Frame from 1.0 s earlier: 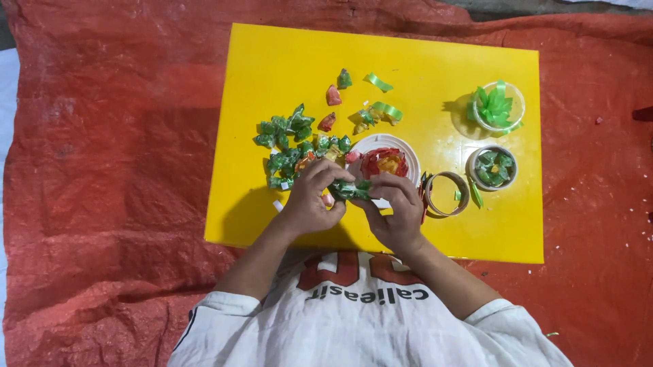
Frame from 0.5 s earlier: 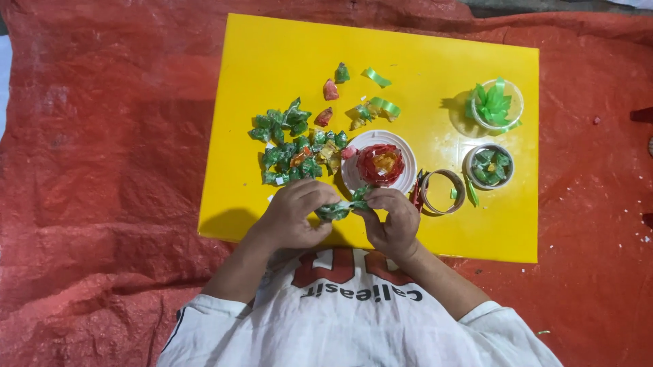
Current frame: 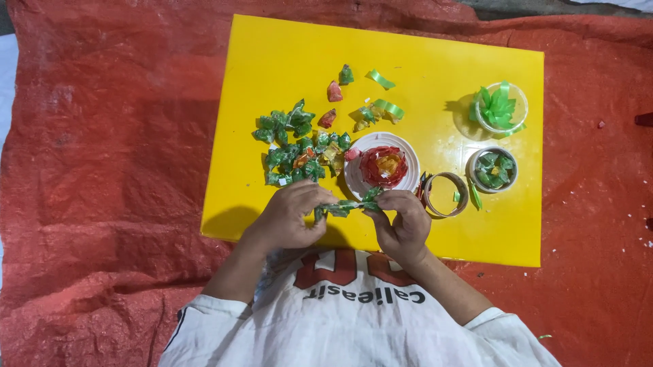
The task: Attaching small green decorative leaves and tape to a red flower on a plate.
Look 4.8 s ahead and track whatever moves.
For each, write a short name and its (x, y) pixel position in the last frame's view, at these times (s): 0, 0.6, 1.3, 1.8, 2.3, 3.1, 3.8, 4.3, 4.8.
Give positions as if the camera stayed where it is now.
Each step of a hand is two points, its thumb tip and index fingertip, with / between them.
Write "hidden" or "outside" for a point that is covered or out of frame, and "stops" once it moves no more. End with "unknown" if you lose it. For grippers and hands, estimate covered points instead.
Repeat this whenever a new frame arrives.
cluster of green leaves: (342, 207) (309, 204) (343, 218) (358, 218) (339, 222) (266, 200) (326, 181) stops
white plate with red flower: (382, 166) (382, 166) (398, 153) stops
small green leaf: hidden hidden hidden hidden (368, 214) (444, 187) (380, 199) (374, 210) (428, 190)
small green leaf: hidden hidden hidden hidden hidden hidden hidden (360, 206) (328, 204)
left hand: (321, 216)/(334, 203) (321, 220)/(319, 202) (343, 227)/(345, 212) (361, 217)/(365, 202) (342, 216)/(348, 215) (285, 195)/(288, 188) (361, 218)/(364, 189) (357, 215)/(360, 206) (326, 210)/(331, 205)
right hand: (368, 208)/(381, 205) (357, 222)/(345, 218) (392, 194)/(377, 189) (363, 229)/(367, 207) (376, 213)/(370, 209) (448, 184)/(443, 186) (370, 211)/(383, 186) (375, 217)/(373, 205) (442, 189)/(432, 186)

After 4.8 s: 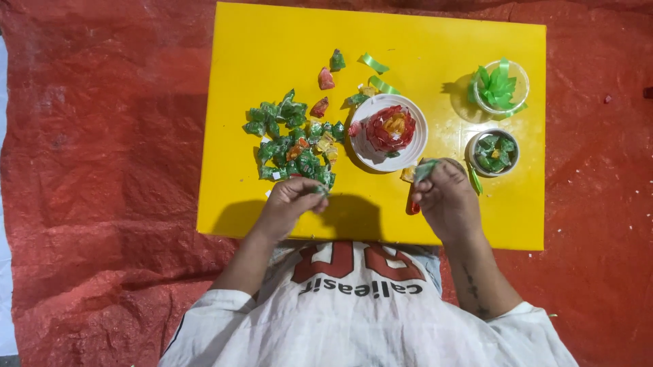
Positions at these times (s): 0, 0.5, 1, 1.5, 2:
small green leaf: (424, 170) (386, 178) (358, 184) (366, 199) (365, 197)
small green leaf: (321, 190) (344, 179) stops
left hand: (320, 196)/(326, 191) (339, 182)/(343, 168) (360, 189)/(363, 179) (370, 209)/(365, 196) (364, 199)/(362, 196)
right hand: (438, 169)/(428, 166) (401, 177)/(395, 169) (370, 189)/(366, 183) (372, 189)/(370, 188) (409, 183)/(403, 192)

